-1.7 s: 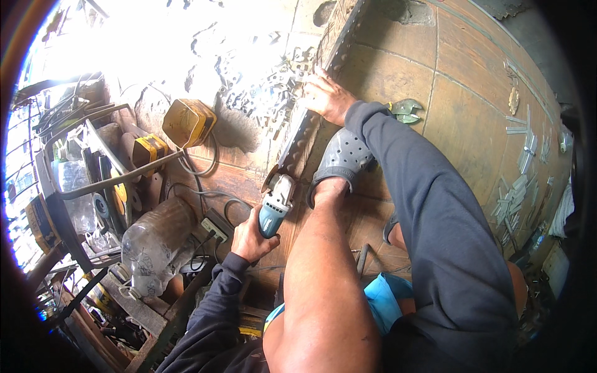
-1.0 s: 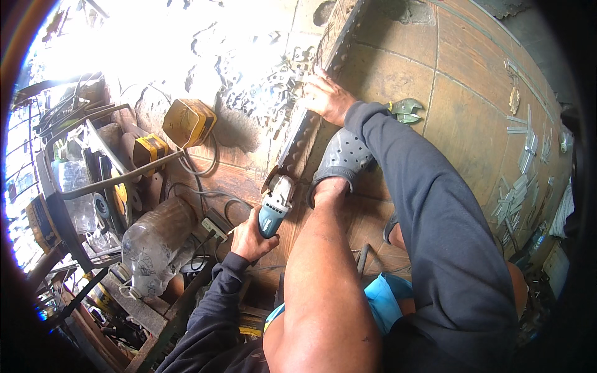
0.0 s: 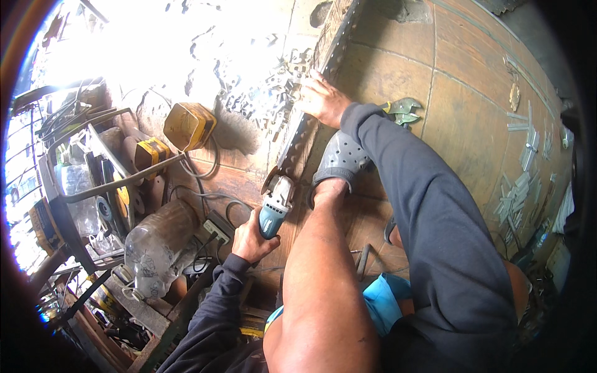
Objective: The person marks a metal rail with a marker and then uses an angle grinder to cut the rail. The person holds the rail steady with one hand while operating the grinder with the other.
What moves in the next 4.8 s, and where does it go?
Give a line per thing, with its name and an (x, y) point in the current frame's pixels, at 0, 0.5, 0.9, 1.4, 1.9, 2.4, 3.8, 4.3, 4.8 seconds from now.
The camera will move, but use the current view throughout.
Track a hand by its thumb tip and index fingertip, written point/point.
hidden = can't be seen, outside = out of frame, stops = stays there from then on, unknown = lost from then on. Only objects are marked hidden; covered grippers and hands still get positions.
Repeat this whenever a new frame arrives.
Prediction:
teal angle grinder: (275, 208) (276, 206) (276, 206) (264, 222) (268, 219) (257, 226) (276, 230) (281, 214) (275, 218)
perforated metal rail: (319, 89) (320, 89) (320, 89) (319, 92) (320, 92) (317, 96) (323, 80) (330, 68) (330, 73)
left hand: (276, 238)/(260, 207) (277, 236)/(261, 204) (277, 236)/(261, 204) (268, 251)/(252, 223) (273, 248)/(256, 220) (267, 254)/(249, 228) (281, 260)/(263, 231) (282, 247)/(266, 217) (282, 249)/(263, 219)
right hand: (307, 107)/(298, 103) (306, 107)/(297, 103) (308, 108)/(297, 104) (307, 108)/(297, 104) (307, 108)/(298, 103) (319, 115)/(306, 103) (316, 84)/(303, 81) (328, 72)/(318, 69) (325, 99)/(320, 93)

